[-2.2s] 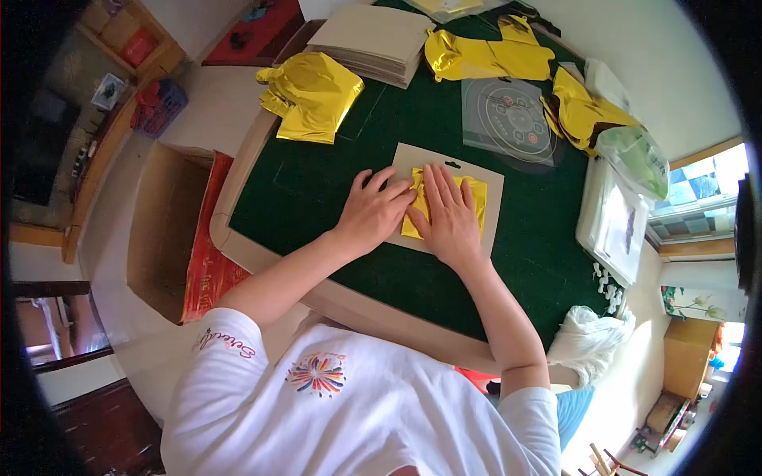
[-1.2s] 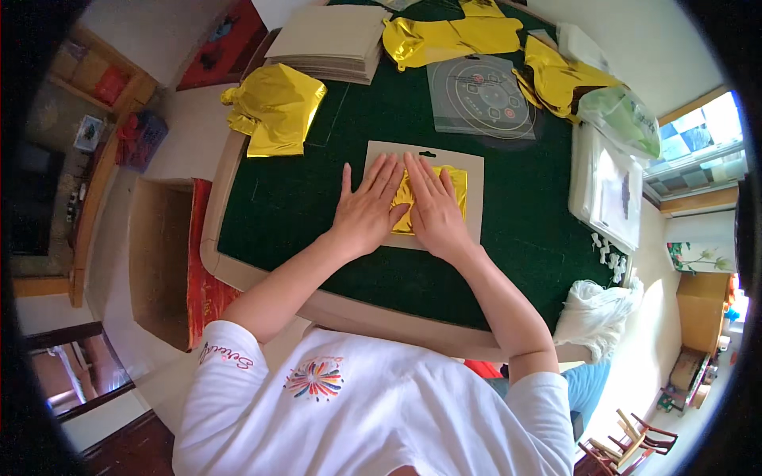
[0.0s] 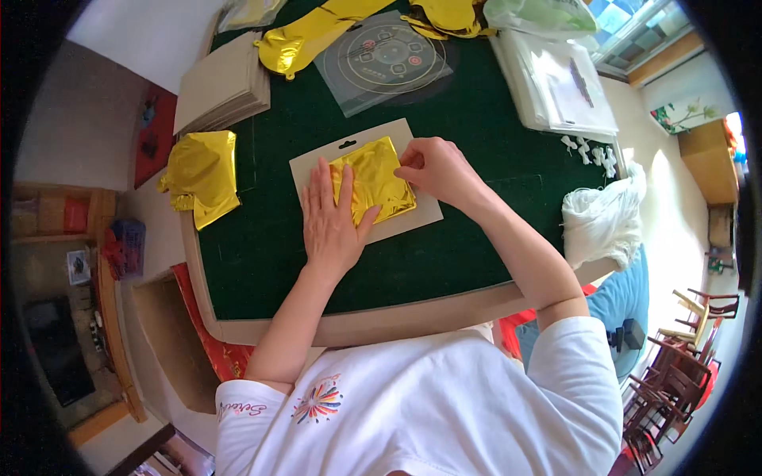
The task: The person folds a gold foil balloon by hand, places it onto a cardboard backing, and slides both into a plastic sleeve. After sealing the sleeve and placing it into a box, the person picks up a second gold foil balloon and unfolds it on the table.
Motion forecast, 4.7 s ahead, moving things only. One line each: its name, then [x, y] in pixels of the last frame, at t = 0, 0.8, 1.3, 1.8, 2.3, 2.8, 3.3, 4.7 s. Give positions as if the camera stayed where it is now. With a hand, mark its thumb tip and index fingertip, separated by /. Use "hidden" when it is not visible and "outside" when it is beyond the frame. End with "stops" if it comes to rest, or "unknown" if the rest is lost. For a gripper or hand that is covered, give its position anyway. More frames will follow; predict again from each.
folded gold foil balloon: [369, 184] [363, 177] [366, 176] [357, 177] [347, 185] [348, 187] [349, 185] [355, 186]
right hand: [401, 171]/[408, 166] [393, 166]/[399, 166] [403, 168]/[399, 155] [379, 147]/[376, 130] [365, 152]/[362, 144] [366, 149]/[367, 146] [390, 129]/[386, 120] [392, 186]/[396, 164]

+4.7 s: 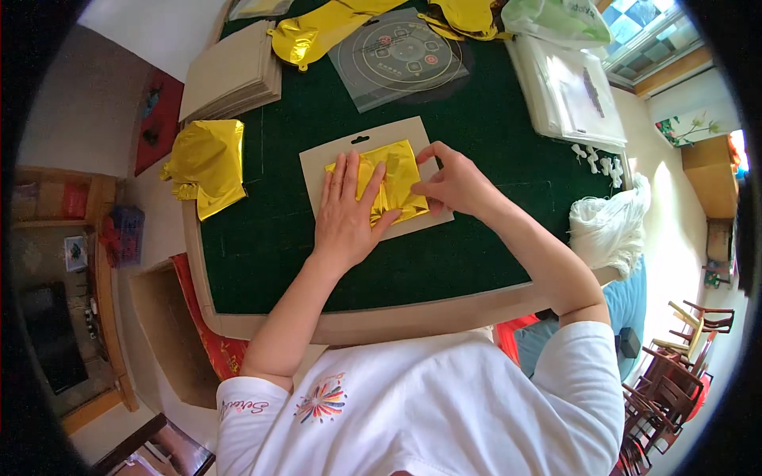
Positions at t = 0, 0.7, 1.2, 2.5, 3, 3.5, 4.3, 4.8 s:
folded gold foil balloon: [380, 186] [381, 182] [381, 180] [385, 179] [386, 178] [384, 179] [378, 185] [367, 198]
right hand: [419, 188]/[422, 166] [423, 184]/[426, 166] [418, 182]/[419, 172] [422, 182]/[424, 173] [416, 174]/[415, 153] [418, 177]/[418, 153] [397, 187]/[396, 148] [420, 203]/[409, 188]

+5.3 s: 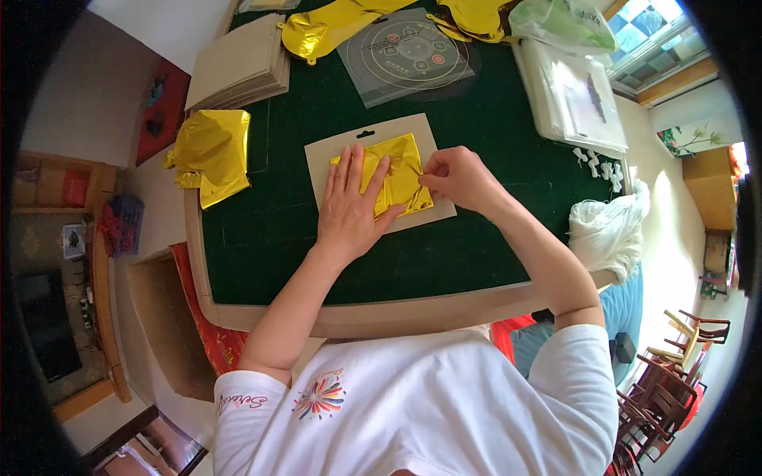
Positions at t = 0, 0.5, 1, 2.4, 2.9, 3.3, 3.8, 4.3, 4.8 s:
right hand: [424, 178]/[428, 176] [424, 190]/[429, 187] [429, 185]/[432, 189] [420, 163]/[425, 172] [415, 152]/[420, 160] [426, 146]/[429, 139] [439, 177]/[439, 163] [425, 183]/[426, 161] [440, 189]/[440, 192]

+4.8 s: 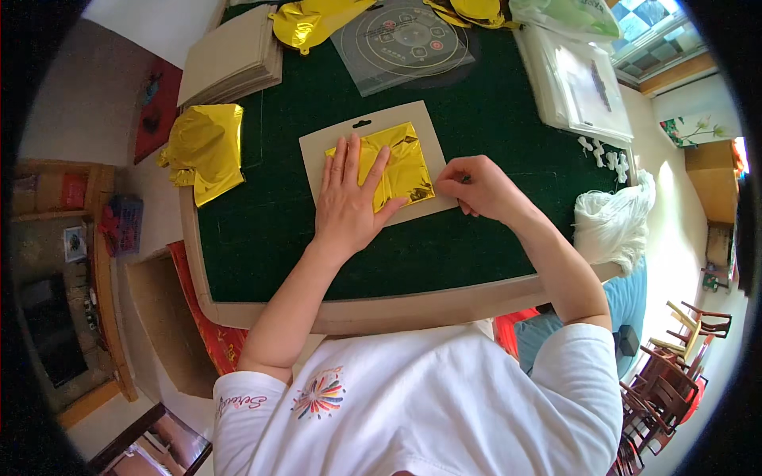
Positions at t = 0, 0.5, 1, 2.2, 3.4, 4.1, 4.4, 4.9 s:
folded gold foil balloon: [383, 169] [385, 168] [384, 170] [358, 187] [294, 267] [300, 263] [296, 267] [305, 244]
right hand: [439, 185]/[440, 188] [436, 191]/[434, 193] [435, 188]/[442, 190] [384, 182]/[380, 140] [314, 273]/[298, 240] [310, 272]/[295, 237] [315, 267]/[300, 232] [317, 255]/[303, 219]

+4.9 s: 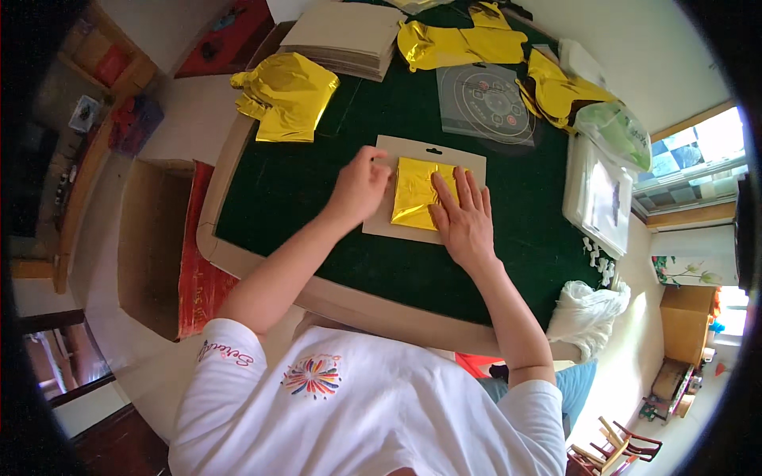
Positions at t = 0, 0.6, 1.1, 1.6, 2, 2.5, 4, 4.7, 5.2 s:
folded gold foil balloon: [430, 195] [430, 192] [431, 189] [440, 188] [446, 186] [446, 186] [444, 187] [454, 188] [448, 184]
left hand: [387, 170]/[380, 151] [407, 164]/[405, 161] [408, 157]/[410, 148] [427, 199]/[440, 174] [428, 196]/[427, 160] [412, 152]/[405, 143] [422, 168]/[417, 147] [452, 202]/[459, 190] [425, 182]/[432, 162]

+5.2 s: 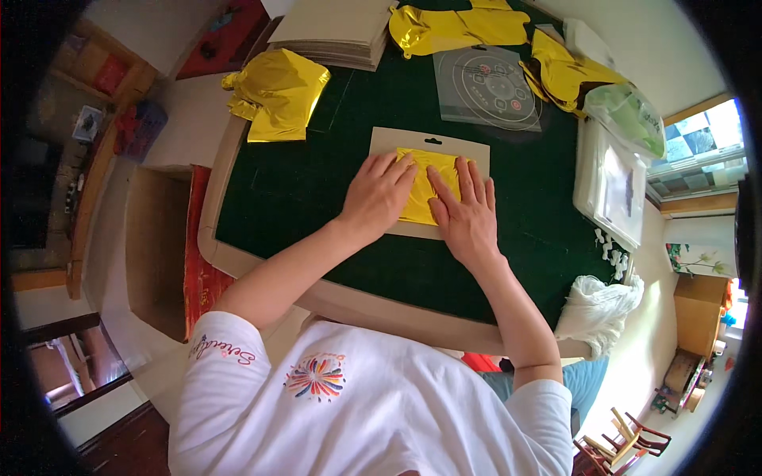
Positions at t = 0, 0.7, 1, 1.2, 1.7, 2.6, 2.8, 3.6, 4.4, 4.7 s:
folded gold foil balloon: [429, 188] [422, 191] [420, 193] [423, 195] [419, 197] [441, 186] [472, 193] [510, 221] [503, 208] [505, 215]
cardboard backing: [426, 184] [426, 184] [426, 184] [426, 184] [426, 184] [434, 184] [457, 192] [483, 224] [482, 211] [485, 217]
clear plastic sleeve: [486, 89] [486, 89] [486, 89] [486, 89] [486, 89] [486, 89] [492, 80] [474, 122] [469, 130] [475, 130]
left hand: [403, 187]/[410, 164] [357, 174]/[359, 142] [409, 207]/[411, 165] [411, 211]/[414, 166] [389, 242]/[406, 208] [429, 170]/[438, 133] [476, 108]/[480, 95] [476, 140]/[482, 135] [458, 165]/[470, 151] [456, 171]/[464, 154]

